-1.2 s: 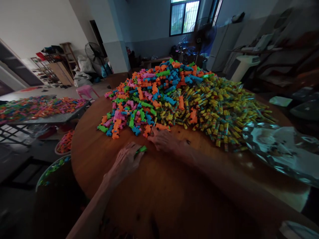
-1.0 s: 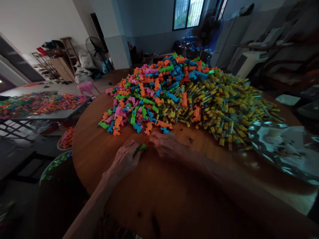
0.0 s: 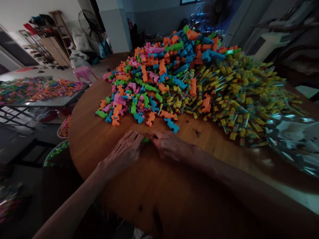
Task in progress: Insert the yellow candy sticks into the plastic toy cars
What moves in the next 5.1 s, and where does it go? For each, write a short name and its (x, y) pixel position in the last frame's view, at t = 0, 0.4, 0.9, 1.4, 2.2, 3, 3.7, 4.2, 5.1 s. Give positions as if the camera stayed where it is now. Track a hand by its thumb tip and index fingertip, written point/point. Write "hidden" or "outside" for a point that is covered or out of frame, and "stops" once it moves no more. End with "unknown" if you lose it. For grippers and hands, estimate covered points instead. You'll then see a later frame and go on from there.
green toy car: (145, 141) (143, 141) (132, 148) hidden hidden hidden hidden hidden hidden
blue toy car: (172, 125) (172, 125) (172, 125) (161, 137) (163, 144) (167, 146) (169, 146) (170, 146) (167, 147)
yellow candy stick: hidden hidden hidden hidden hidden (182, 144) (177, 145) (177, 145) (175, 147)
left hand: (141, 142)/(145, 143) (143, 143)/(144, 143) (131, 151)/(134, 149) (114, 165)/(112, 152) (164, 146)/(163, 144) (167, 148)/(168, 147) (169, 148)/(170, 148) (164, 147)/(167, 148) (161, 148)/(163, 148)
right hand: (159, 146)/(154, 145) (158, 148)/(154, 148) (156, 145)/(158, 143) (168, 140)/(168, 132) (193, 121)/(192, 115) (189, 149)/(184, 149) (183, 152)/(178, 153) (184, 153)/(179, 155) (180, 158)/(178, 158)

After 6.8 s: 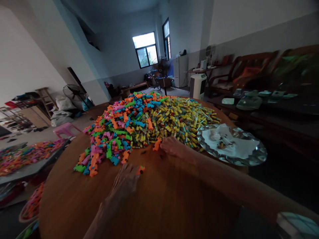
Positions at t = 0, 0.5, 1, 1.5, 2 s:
orange toy car: (140, 171) (142, 175) (144, 175) (145, 177) (142, 183)
yellow candy stick: hidden hidden (170, 152) (163, 155) (165, 160)
left hand: (137, 174)/(139, 171) (141, 178)/(140, 173) (143, 178)/(143, 173) (144, 179)/(145, 178) (133, 187)/(146, 173)

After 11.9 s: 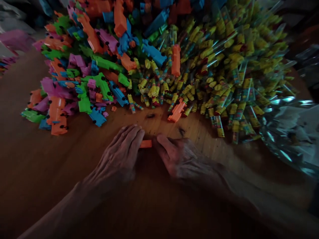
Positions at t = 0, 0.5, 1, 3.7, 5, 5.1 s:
orange toy car: (177, 111) (177, 111) (177, 111) (152, 150) hidden hidden
blue toy car: (97, 118) (97, 118) (97, 118) (97, 118) (99, 121) (103, 124)
yellow candy stick: hidden hidden hidden (182, 120) (178, 139) (178, 141)
right hand: (157, 142)/(157, 147) (196, 153)/(188, 147) unknown

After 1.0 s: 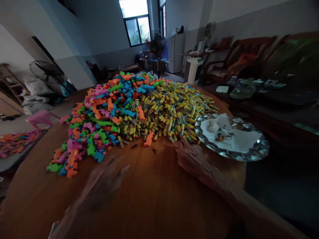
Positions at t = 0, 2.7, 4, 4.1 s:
orange toy car: (149, 138) (136, 170) hidden hidden
yellow candy stick: hidden (151, 144) (151, 157) (151, 158)

